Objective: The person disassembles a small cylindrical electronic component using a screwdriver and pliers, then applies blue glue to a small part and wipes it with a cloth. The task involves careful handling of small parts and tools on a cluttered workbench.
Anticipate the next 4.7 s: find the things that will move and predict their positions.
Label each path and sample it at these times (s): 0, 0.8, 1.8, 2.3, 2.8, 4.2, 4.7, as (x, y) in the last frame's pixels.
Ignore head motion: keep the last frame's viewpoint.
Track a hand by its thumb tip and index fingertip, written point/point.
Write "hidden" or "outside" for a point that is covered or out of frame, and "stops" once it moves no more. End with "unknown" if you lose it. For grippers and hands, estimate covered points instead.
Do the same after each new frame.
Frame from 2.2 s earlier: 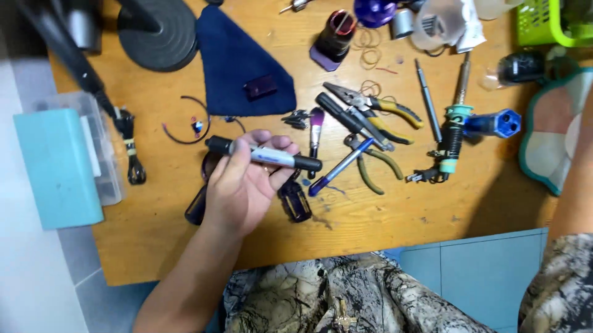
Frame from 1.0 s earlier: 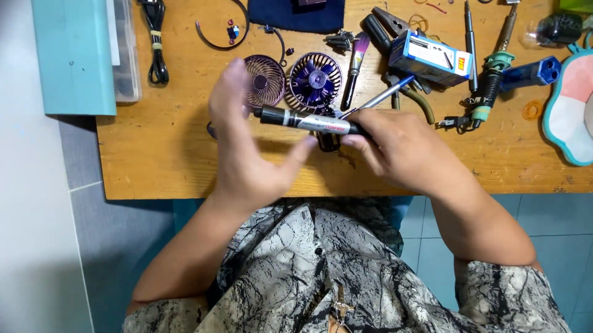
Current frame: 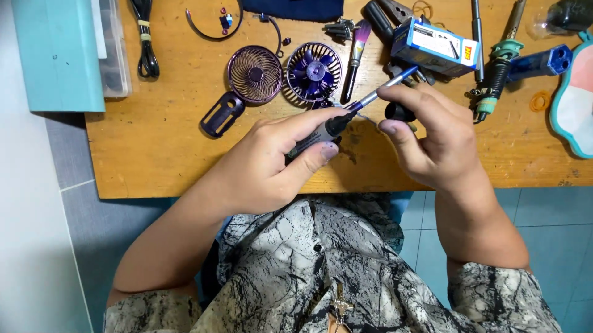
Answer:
grey-barrelled marker: (313, 139) (321, 153) (348, 130) (379, 113) (380, 124) (332, 128) (333, 125)
narrow black marker end cap: (398, 112) (378, 135) (403, 121) (413, 115) (414, 127) hidden hidden
black felt marker nib: hidden hidden hidden (327, 112) (327, 123) (310, 109) (312, 105)
left hand: (331, 148)/(346, 109) (345, 161)/(369, 130) (346, 143)/(333, 127) (347, 160)/(312, 59) (287, 140)/(302, 125) (320, 118)/(341, 112) (316, 118)/(346, 106)
right hand: (383, 120)/(384, 93) (369, 145)/(366, 122) (352, 138)/(352, 119) (394, 125)/(392, 104) (394, 137)/(394, 115) (333, 137)/(327, 124) (332, 132)/(329, 116)

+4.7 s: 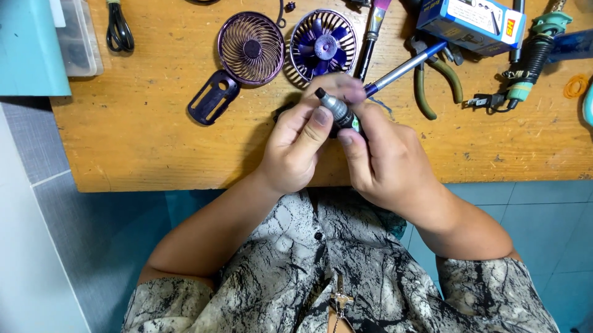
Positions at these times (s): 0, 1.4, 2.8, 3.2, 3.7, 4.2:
grey-barrelled marker: (345, 118) (343, 126) (346, 140) (349, 154) (349, 151) (337, 139)
black felt marker nib: (321, 93) (325, 98) hidden (403, 157) (401, 159) (385, 141)
left hand: (326, 112)/(362, 97) (328, 118)/(353, 121) (347, 150)/(331, 130) (356, 166)/(357, 137) (356, 168)/(365, 128) (350, 150)/(354, 115)
right hand: (343, 126)/(339, 106) (347, 141)/(338, 113) (364, 120)/(352, 105) (376, 156)/(415, 115) (373, 165)/(389, 115) (392, 155)/(399, 126)

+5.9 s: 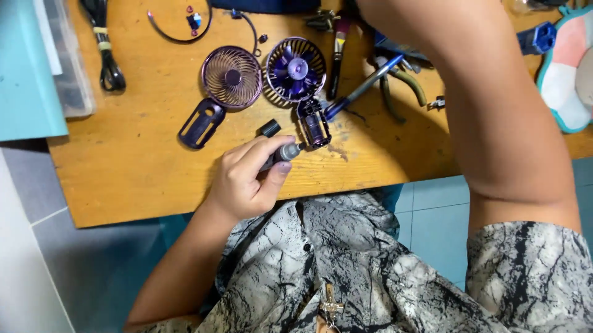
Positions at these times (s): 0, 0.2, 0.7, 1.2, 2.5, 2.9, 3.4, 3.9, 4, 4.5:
grey-barrelled marker: (274, 156) (275, 152) (295, 124) (299, 78) (307, 90) (311, 94) (312, 92) (322, 98) (322, 102) (321, 110)
metal tweezers: hidden hidden hidden hidden (438, 86) (429, 84) (427, 82) (437, 90) (438, 94) (437, 104)
black felt marker nib: (302, 146) (300, 139) (334, 113) (343, 70) (345, 87) (350, 89) (351, 88) (360, 94) (360, 97) (360, 108)
left hand: (289, 159)/(295, 139) (288, 156)/(292, 136) (310, 132)/(315, 111) (317, 87)/(317, 61) (322, 97)/(319, 72) (324, 99)/(323, 74) (324, 97)/(323, 73) (325, 108)/(331, 81) (325, 112)/(331, 85) (323, 114)/(331, 106)
right hand: (393, 14)/(420, 30) (416, 55)/(428, 64) (413, 51)/(419, 30) (390, 43)/(400, 28) (397, 90)/(388, 70) (389, 88)/(377, 76) (390, 86)/(377, 74) (400, 92)/(385, 87) (399, 97)/(384, 92) (396, 109)/(383, 102)

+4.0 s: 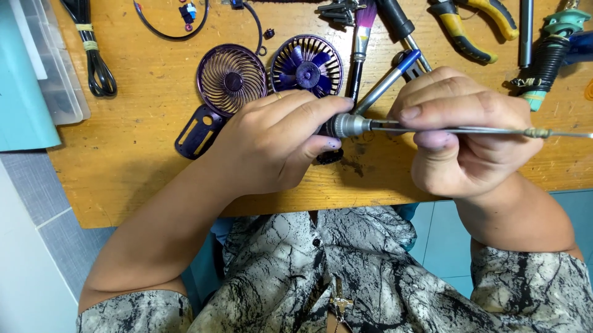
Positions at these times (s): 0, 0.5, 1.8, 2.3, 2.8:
grey-barrelled marker: (330, 127) (327, 137) (314, 120) (315, 122) (314, 118)
metal tweezers: (482, 130) (479, 144) (534, 93) (522, 88) (520, 88)
black felt marker nib: (378, 124) (376, 137) (447, 98) (419, 100) (408, 100)
left hand: (331, 145)/(344, 103) (328, 148)/(342, 129) (333, 134)/(331, 109) (328, 120)/(337, 103) (327, 118)/(335, 95)
right hand: (429, 130)/(410, 117) (422, 144)/(408, 129) (583, 99)/(533, 79) (539, 92)/(501, 75) (518, 94)/(490, 78)

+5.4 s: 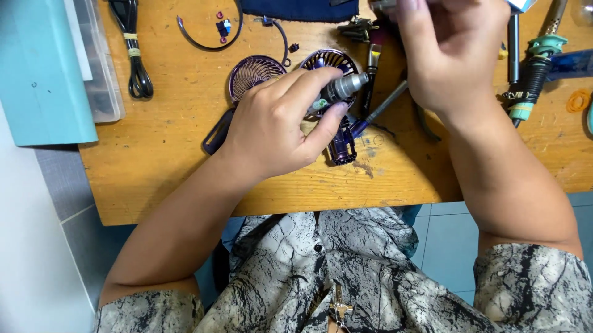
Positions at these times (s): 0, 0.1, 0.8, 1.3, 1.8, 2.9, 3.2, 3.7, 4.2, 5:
grey-barrelled marker: (322, 100) (322, 100) (341, 112) (350, 125) (355, 132) (357, 109) (361, 104) (360, 102) (319, 90) (335, 106)
narrow black marker end cap: hidden hidden hidden hidden hidden hidden (310, 135) (311, 130) (371, 111) (399, 99)
metal tweezers: (387, 5) (430, 12) (412, 95) (423, 126) (426, 145) (458, 115) (461, 89) (457, 74) (424, 103) (459, 116)
left hand: (339, 106)/(339, 77) (332, 109)/(335, 79) (346, 118)/(349, 90) (353, 130)/(354, 99) (359, 137)/(361, 104) (346, 124)/(351, 85) (344, 131)/(363, 81) (343, 127)/(361, 78) (341, 110)/(330, 85) (349, 121)/(337, 94)
right hand: (408, 3)/(397, 13) (405, 18)/(407, 16) (376, 118)/(375, 84) (364, 134)/(371, 108) (368, 141)/(382, 116) (399, 112)/(402, 88) (405, 96)/(407, 62) (402, 93)/(403, 62) (373, 124)/(384, 72) (401, 114)/(421, 76)

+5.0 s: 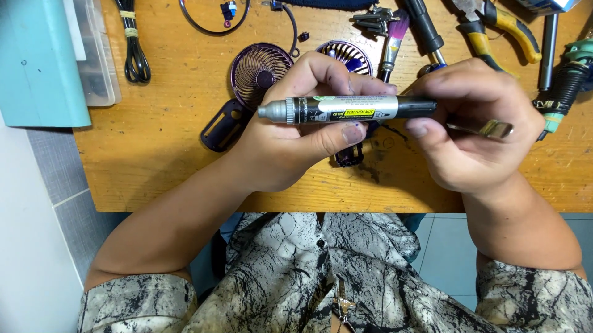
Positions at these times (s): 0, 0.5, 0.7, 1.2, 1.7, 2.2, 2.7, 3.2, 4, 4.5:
grey-barrelled marker: (345, 109) (346, 108) (346, 108) (345, 108) (343, 104) (328, 96) (360, 95) (359, 115) (350, 125) (350, 117)
narrow black marker end cap: (417, 107) (416, 109) (414, 107) (414, 107) (412, 105) (391, 112) hidden hidden hidden hidden
metal tweezers: (482, 130) (516, 104) (481, 123) (474, 123) (471, 125) (433, 60) (425, 69) (411, 61) (404, 58) (402, 57)
left hand: (358, 129)/(347, 97) (360, 129)/(350, 98) (361, 129)/(348, 97) (360, 129)/(348, 97) (359, 127)/(346, 95) (348, 118)/(337, 90) (345, 117)/(357, 87) (360, 121)/(358, 92) (350, 133)/(344, 111) (343, 107)/(358, 97)
right hand: (417, 122)/(443, 82) (472, 84)/(455, 67) (439, 110)/(425, 84) (429, 114)/(418, 87) (426, 113)/(414, 86) (427, 63)/(433, 50) (438, 85)/(440, 42) (382, 136)/(376, 102) (371, 135)/(398, 126) (396, 151)/(383, 113)

